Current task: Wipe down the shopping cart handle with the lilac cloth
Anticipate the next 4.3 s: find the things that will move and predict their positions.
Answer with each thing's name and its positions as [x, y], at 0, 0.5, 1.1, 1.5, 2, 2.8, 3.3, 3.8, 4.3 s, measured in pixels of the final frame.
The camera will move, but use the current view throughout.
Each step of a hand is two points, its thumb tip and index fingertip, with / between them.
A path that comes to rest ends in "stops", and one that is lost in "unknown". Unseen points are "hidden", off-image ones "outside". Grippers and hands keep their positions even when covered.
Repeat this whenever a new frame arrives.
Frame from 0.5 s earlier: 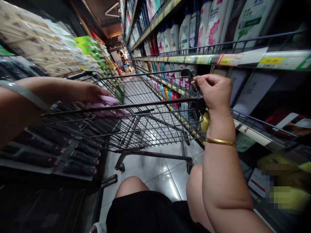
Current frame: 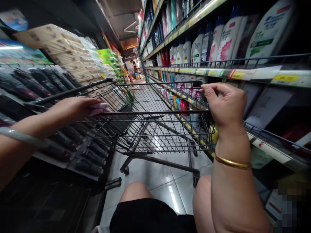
lilac cloth: [99, 109] [97, 115] [84, 128] [84, 133] [106, 134] [134, 137] [149, 139] [157, 139] [165, 130]
black wire shopping cart: [148, 120] [131, 124] [118, 126] [126, 128] [124, 133] [122, 126] [121, 124] [130, 122] [136, 118]
left hand: [103, 100]/[99, 102] [102, 121]/[91, 113] [101, 135]/[106, 129] [116, 138]/[115, 131] [110, 143]/[114, 141] [122, 138]/[120, 130] [131, 130]/[124, 123] [137, 128]/[134, 120] [147, 129]/[140, 121]
right hand: [204, 86]/[200, 89] [133, 128]/[127, 115] [98, 131]/[66, 126] [85, 139]/[86, 138] [109, 140]/[107, 139] [141, 140]/[138, 141] [151, 143]/[148, 143] [162, 143]/[158, 142] [170, 135]/[166, 132]

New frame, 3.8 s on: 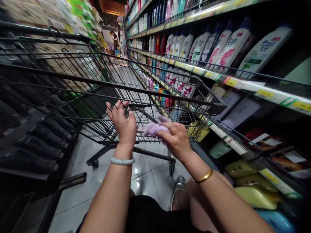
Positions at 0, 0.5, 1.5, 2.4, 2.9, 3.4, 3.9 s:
lilac cloth: [155, 129] [167, 120] [161, 125] [171, 125] [152, 129] [143, 130] [162, 125]
black wire shopping cart: [121, 104] [136, 99] [138, 99] [129, 108] [116, 110] [109, 103] [108, 96]
left hand: [130, 113]/[128, 103] [147, 116]/[140, 105] [146, 106]/[145, 101] [146, 117]/[148, 113] [117, 111]/[124, 111] [102, 111]/[103, 106] [159, 112]/[161, 96]
right hand: [161, 134]/[157, 132] [172, 126]/[166, 123] [168, 130]/[162, 125] [170, 130]/[167, 125] [155, 136]/[150, 133] [147, 136]/[143, 134] [154, 134]/[151, 134]

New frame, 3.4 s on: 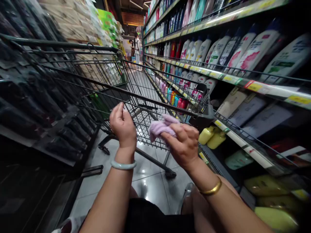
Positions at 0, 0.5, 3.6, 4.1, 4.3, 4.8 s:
lilac cloth: [162, 129] [179, 126] [214, 104] [188, 110] [184, 110] [197, 109]
black wire shopping cart: [134, 104] [138, 97] hidden hidden hidden [177, 100]
left hand: [128, 109]/[128, 106] [179, 112]/[181, 98] unknown
right hand: [165, 134]/[161, 132] [171, 134]/[169, 133] [197, 106]/[204, 96] [184, 115]/[186, 105] [184, 116]/[183, 107] [196, 113]/[197, 108]

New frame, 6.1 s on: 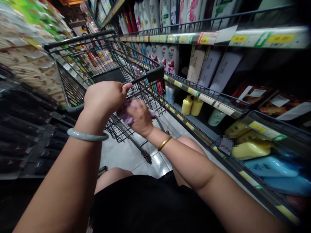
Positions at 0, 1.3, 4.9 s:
lilac cloth: [128, 111] [158, 101] hidden
black wire shopping cart: [112, 84] [110, 88] [95, 102]
left hand: [131, 85]/[120, 96] [115, 93]/[101, 103] [114, 119]/[95, 135]
right hand: [128, 113]/[123, 109] [158, 92]/[158, 88] unknown

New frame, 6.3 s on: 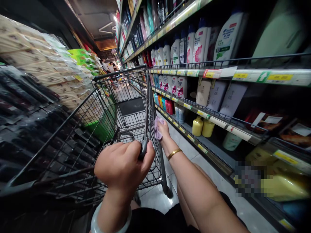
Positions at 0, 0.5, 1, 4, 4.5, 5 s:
lilac cloth: [158, 127] [158, 125] [156, 121] [157, 116] [159, 113] [162, 110]
black wire shopping cart: [117, 136] [118, 133] [121, 129] hidden [136, 113] hidden
right hand: [156, 119]/[157, 118] [156, 114]/[158, 115] [153, 116]/[156, 112] [154, 112]/[156, 108] unknown

